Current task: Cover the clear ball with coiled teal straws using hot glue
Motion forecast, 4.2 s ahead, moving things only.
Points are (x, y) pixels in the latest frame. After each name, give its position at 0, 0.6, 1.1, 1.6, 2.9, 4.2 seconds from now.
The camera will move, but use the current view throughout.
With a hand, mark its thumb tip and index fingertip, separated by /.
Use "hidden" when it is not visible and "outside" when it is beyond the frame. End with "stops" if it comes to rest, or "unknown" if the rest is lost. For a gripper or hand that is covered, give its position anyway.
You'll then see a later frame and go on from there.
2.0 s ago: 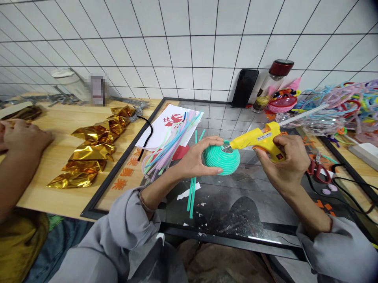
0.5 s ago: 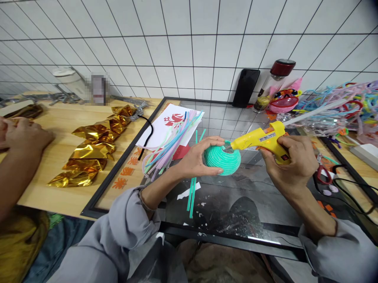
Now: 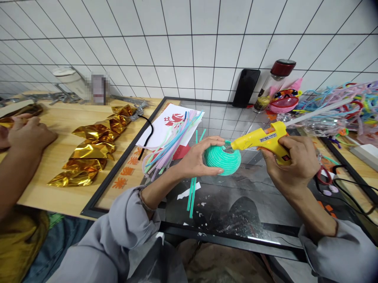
right hand: (262, 147)/(273, 142) (262, 148)/(273, 143) (261, 147)/(272, 143) (261, 148)/(271, 143) (256, 147)/(266, 144) (243, 150)/(235, 149)

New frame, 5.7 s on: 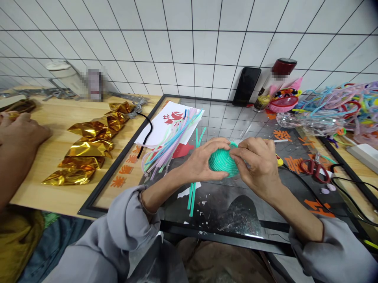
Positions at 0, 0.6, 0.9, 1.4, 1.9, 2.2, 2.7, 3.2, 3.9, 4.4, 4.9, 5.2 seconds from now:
teal coiled ball: (224, 160) (225, 160) (225, 161) (224, 160) (224, 161) (224, 161) (225, 161) (225, 162) (227, 160) (222, 144) stops
teal fuzzy straw: (191, 192) (191, 192) (191, 192) (191, 192) (191, 192) (191, 192) (191, 192) (191, 192) (191, 192) (191, 192) (198, 198) (210, 200)
teal fuzzy straw: (194, 187) (194, 187) (194, 187) (194, 187) (194, 187) (194, 187) (194, 187) (194, 187) (194, 187) (194, 187) (202, 196) (216, 202)
left hand: (229, 177)/(232, 151) (229, 177)/(232, 153) (229, 177)/(233, 154) (229, 177)/(233, 155) (228, 177)/(232, 155) (229, 176)/(232, 155) (230, 188)/(232, 156) (228, 180)/(232, 155) (227, 179)/(231, 153) (225, 159)/(221, 135) (226, 162)/(224, 137) (226, 158)/(221, 135)
right hand: (234, 152)/(230, 156) (234, 152)/(232, 153) (232, 152)/(232, 154) (233, 151)/(231, 155) (234, 152)/(233, 155) (233, 151)/(233, 156) (232, 151)/(233, 156) (236, 154)/(230, 153) (245, 153)/(235, 152) (223, 179)/(214, 179) (200, 183)/(200, 186) (207, 187)/(208, 189)

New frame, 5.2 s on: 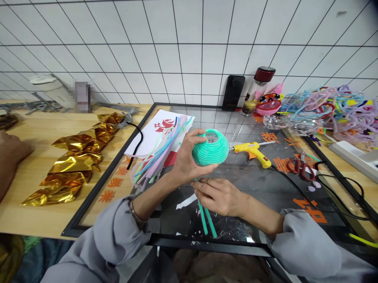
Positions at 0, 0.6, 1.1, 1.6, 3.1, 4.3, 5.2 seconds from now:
teal coiled ball: (211, 149) (208, 149) (211, 155) (212, 158) (215, 163) stops
teal fuzzy straw: (201, 208) (223, 191) (250, 159) (232, 179) (279, 170) (260, 197) (264, 201)
teal fuzzy straw: (206, 210) (205, 187) stops
left hand: (216, 164)/(208, 142) (214, 163)/(204, 141) (214, 171)/(210, 149) (215, 173)/(212, 152) (215, 184)/(216, 157) (212, 177)/(218, 153) (212, 177)/(219, 152)
right hand: (198, 194)/(199, 197) (225, 181)/(213, 182) (252, 167)/(243, 159) (251, 200)/(235, 205) (263, 170)/(246, 167) (231, 170)/(222, 164) (230, 167)/(220, 162)

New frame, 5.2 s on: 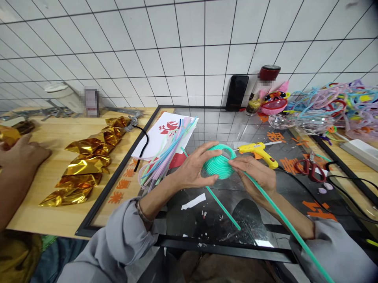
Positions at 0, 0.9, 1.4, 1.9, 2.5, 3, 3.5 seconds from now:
teal fuzzy straw: (272, 204) (262, 202) (246, 199) (253, 197) (264, 182) (254, 184) (252, 183)
gold foil paper wrapper: hidden hidden hidden (171, 267) (221, 214) (227, 222) (232, 214)
right hand: (235, 168)/(226, 164) (259, 166)/(241, 157) unknown

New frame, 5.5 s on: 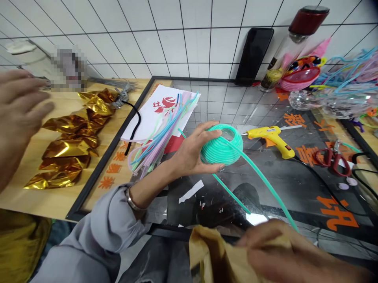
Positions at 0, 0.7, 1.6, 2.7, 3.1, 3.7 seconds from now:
teal fuzzy straw: (266, 181) (267, 177) (278, 189) (275, 187) (270, 198) (257, 212)
gold foil paper wrapper: (224, 258) (246, 217) (233, 209) hidden hidden hidden
right hand: (243, 265)/(220, 246) (275, 224)/(238, 206) (241, 204)/(237, 197) unknown

